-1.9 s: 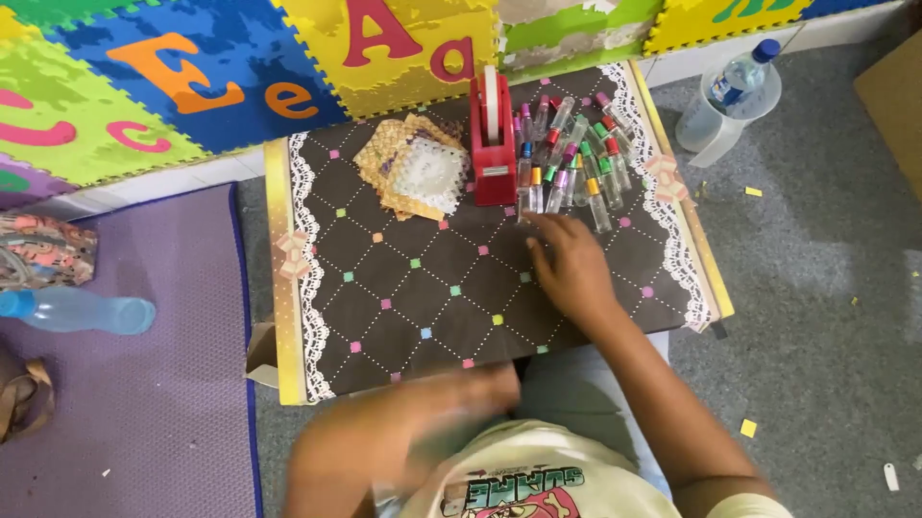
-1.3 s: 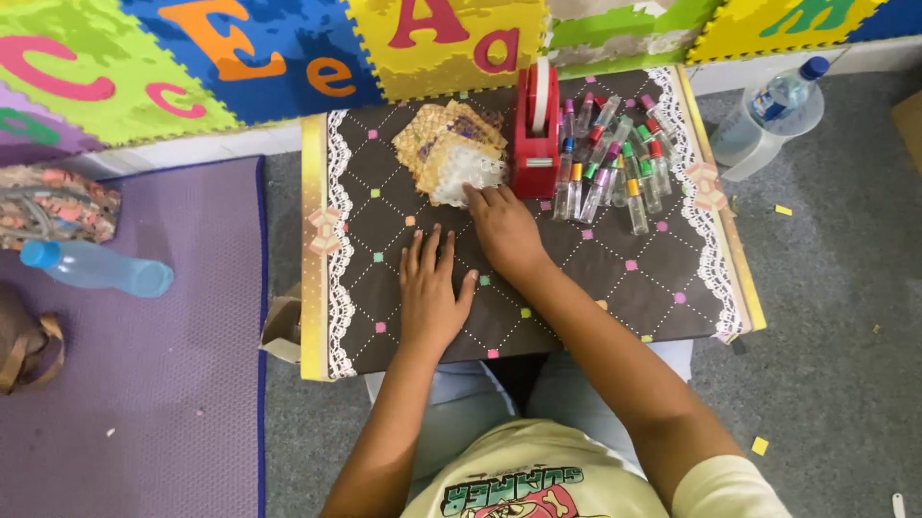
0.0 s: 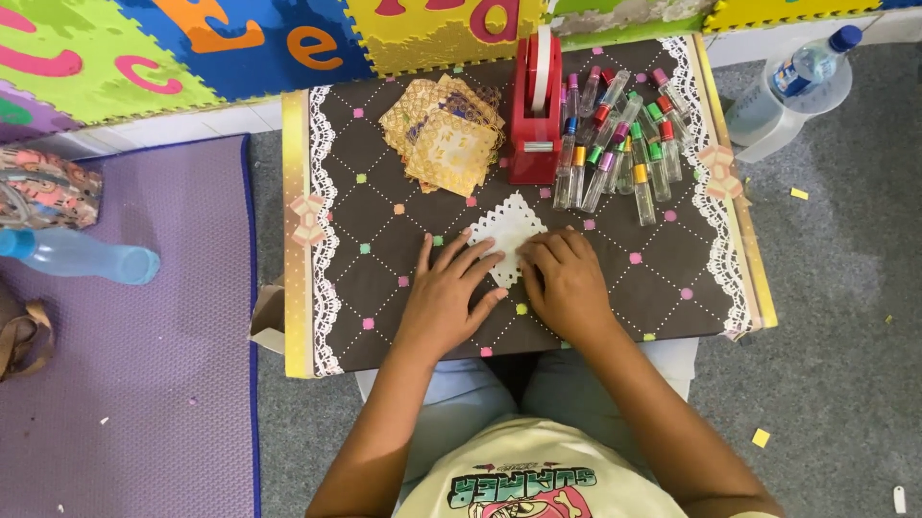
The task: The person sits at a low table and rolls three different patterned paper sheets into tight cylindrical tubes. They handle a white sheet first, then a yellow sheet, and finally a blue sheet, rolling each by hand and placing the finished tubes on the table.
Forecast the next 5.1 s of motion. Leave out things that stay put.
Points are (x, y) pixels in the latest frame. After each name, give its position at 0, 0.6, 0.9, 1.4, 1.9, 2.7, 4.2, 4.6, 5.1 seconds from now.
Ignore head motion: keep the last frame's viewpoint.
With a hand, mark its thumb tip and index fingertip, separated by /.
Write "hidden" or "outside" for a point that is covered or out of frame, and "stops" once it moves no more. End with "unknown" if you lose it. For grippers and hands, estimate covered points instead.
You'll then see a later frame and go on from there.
glass vial with gold cap: (643, 194) (643, 194) (643, 194) (643, 189) (551, 256) (510, 281) (516, 282) stops
left hand: (506, 290)/(503, 255) (522, 314)/(531, 301) (528, 329)/(537, 326) (510, 306)/(509, 276) (509, 299)/(501, 252) (502, 288)/(506, 275) (508, 293)/(508, 278) (511, 289)/(510, 276) (513, 290)/(508, 270)
right hand: (522, 260)/(523, 252) (527, 254)/(533, 246) (522, 259)/(524, 248) (638, 209)/(668, 195) (564, 257)/(575, 246) (516, 282)/(522, 272) (529, 282)/(521, 270) (543, 286)/(527, 263) (524, 288)/(520, 271)

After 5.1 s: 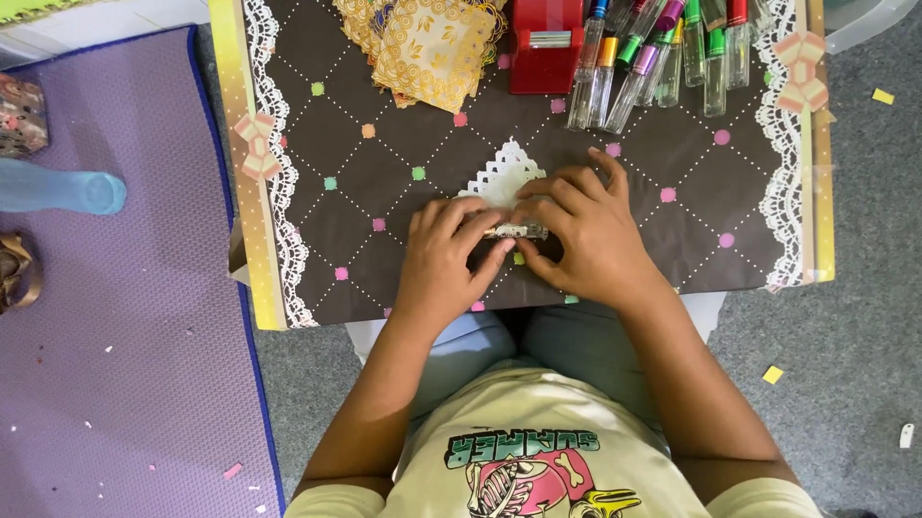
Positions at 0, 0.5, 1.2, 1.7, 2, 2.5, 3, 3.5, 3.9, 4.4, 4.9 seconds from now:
white lace-edged paper sheet: (510, 191) (513, 195) (505, 207) (507, 213) (508, 217) (508, 220) (513, 227) (516, 229) (500, 231) stops
right hand: (523, 238)/(519, 218) (517, 231)/(520, 221) (525, 240)/(521, 218) (516, 234)/(522, 220) (516, 237)/(522, 215) (516, 232)/(526, 218) (525, 219)/(517, 192) (517, 241)/(509, 193) (520, 233)/(511, 221) stops

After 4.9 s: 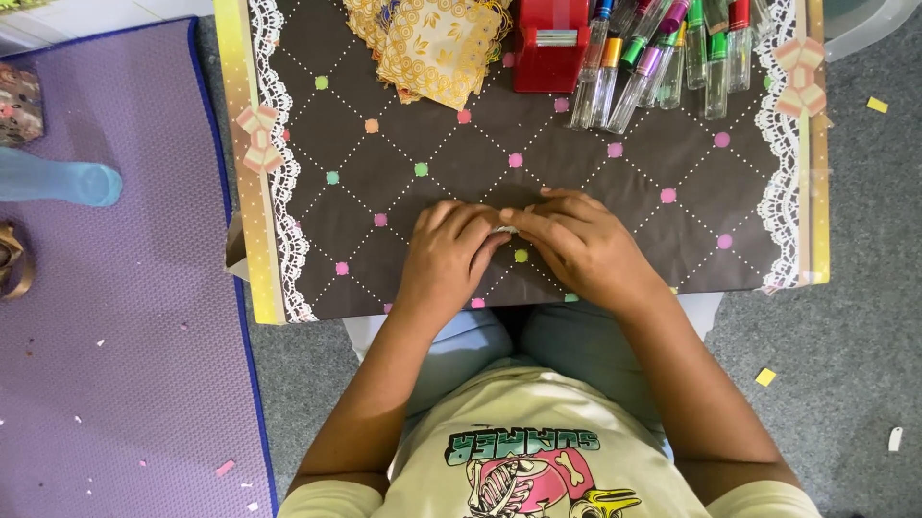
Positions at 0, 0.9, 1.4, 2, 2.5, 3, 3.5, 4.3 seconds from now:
white lace-edged paper sheet: (504, 229) (506, 224) (525, 218) (524, 219) (522, 221) (524, 220) (521, 212) (511, 221)
piece of clear tape: hidden hidden hidden (556, 7) (556, 65) (553, 57) (553, 156) (510, 210)
right hand: (522, 225)/(509, 216) (515, 220)/(520, 220) (607, 29)/(605, 4) outside/(557, 28) (564, 63)/(558, 89) (551, 67)/(554, 97) (549, 161)/(557, 156) (524, 245)/(527, 217)

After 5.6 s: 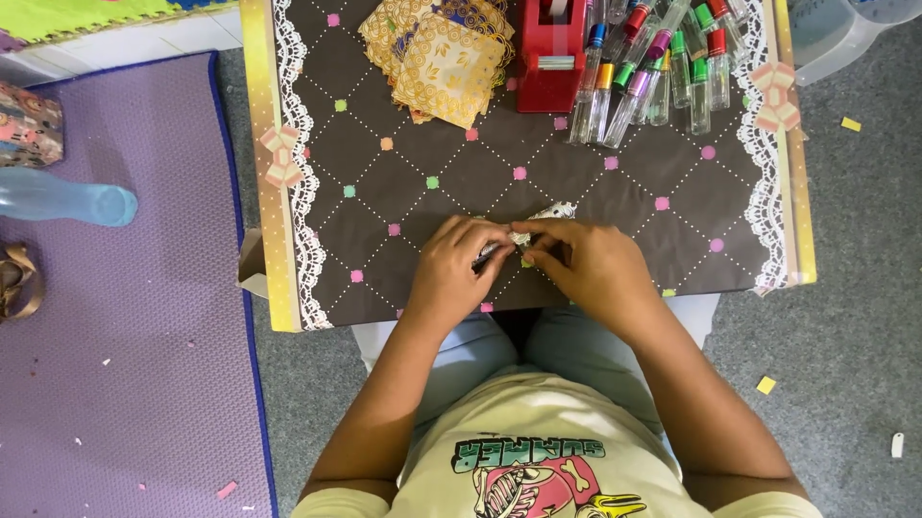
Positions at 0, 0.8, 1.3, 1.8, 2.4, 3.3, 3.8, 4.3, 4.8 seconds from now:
white lace-edged paper sheet: (523, 233) (523, 229) (510, 212) (505, 219) (470, 192) (486, 196) stops
left hand: (509, 243)/(509, 239) (508, 242)/(516, 228) (500, 227)/(495, 210) (498, 230)/(501, 204) (473, 200)/(473, 182) (498, 207)/(490, 185) stops
right hand: (534, 258)/(522, 230) (534, 252)/(537, 198) (521, 234)/(552, 143) (506, 239)/(501, 178) (520, 206)/(541, 131) (515, 205)/(523, 194) (513, 209)/(518, 196) (514, 210)/(526, 205) (517, 210)/(528, 191)

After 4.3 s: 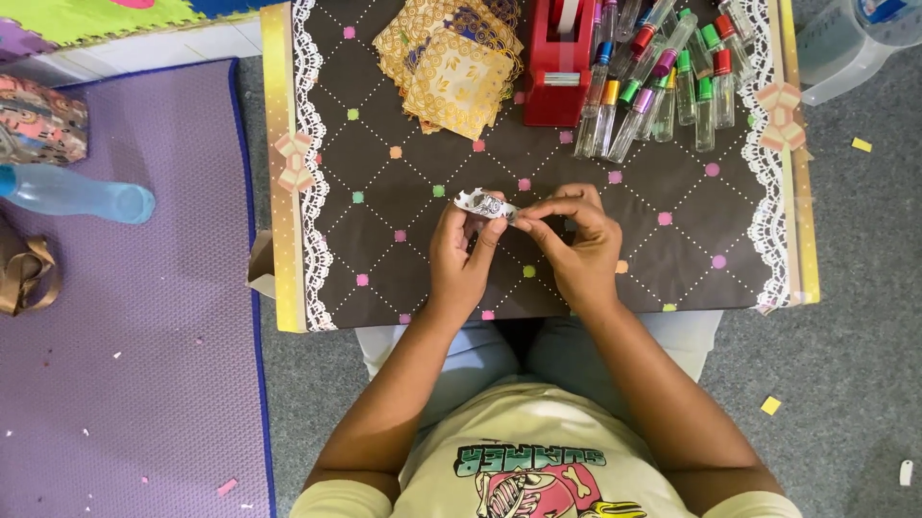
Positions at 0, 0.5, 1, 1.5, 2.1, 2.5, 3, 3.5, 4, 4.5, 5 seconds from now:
white lace-edged paper sheet: (488, 207) (492, 211) (498, 214) (489, 209) (493, 211) (492, 212) (502, 215) (508, 226) (400, 146) (401, 159) (401, 159)
left hand: (499, 219)/(493, 200) (503, 219)/(493, 200) (514, 222)/(503, 206) (501, 219)/(498, 201) (505, 222)/(498, 209) (505, 221)/(498, 207) (503, 225)/(507, 206) (502, 233)/(521, 210) (400, 163)/(377, 129) (419, 165)/(367, 127) (479, 150)/(469, 109)
right hand: (517, 221)/(529, 216) (519, 222)/(531, 203) (536, 221)/(559, 178) (518, 226)/(540, 221) (508, 224)/(518, 208) (510, 222)/(523, 220) (516, 221)/(524, 217) (517, 235)/(528, 216) (518, 221)/(528, 193) stops

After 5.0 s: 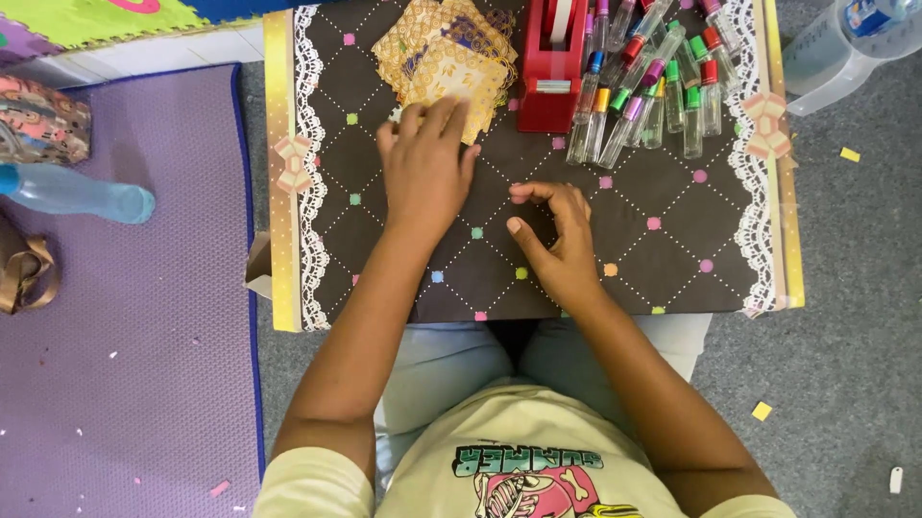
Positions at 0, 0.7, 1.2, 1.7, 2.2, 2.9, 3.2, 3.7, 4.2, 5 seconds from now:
yellow patterned paper sheet: (458, 88) (494, 199) (511, 246) (499, 196) (525, 212) stops
glass vial with purple cap: (619, 132) (619, 132) (619, 132) (619, 132) (623, 126) (528, 233) (516, 256) (513, 258) (512, 256) (520, 257)
left hand: (473, 154)/(463, 114) (501, 248)/(497, 229) (476, 235)/(486, 205) (488, 247)/(489, 225) (504, 263)/(511, 238) (500, 260)/(490, 218) (504, 261)/(504, 247) stops
right hand: (509, 222)/(515, 194) (539, 206)/(545, 182) (603, 198)/(614, 182) (510, 221)/(505, 207) (603, 169)/(614, 144) (557, 236)/(561, 232) (536, 266)/(538, 253) (524, 258)/(532, 252) (530, 261)/(528, 251) (514, 276)/(520, 243)

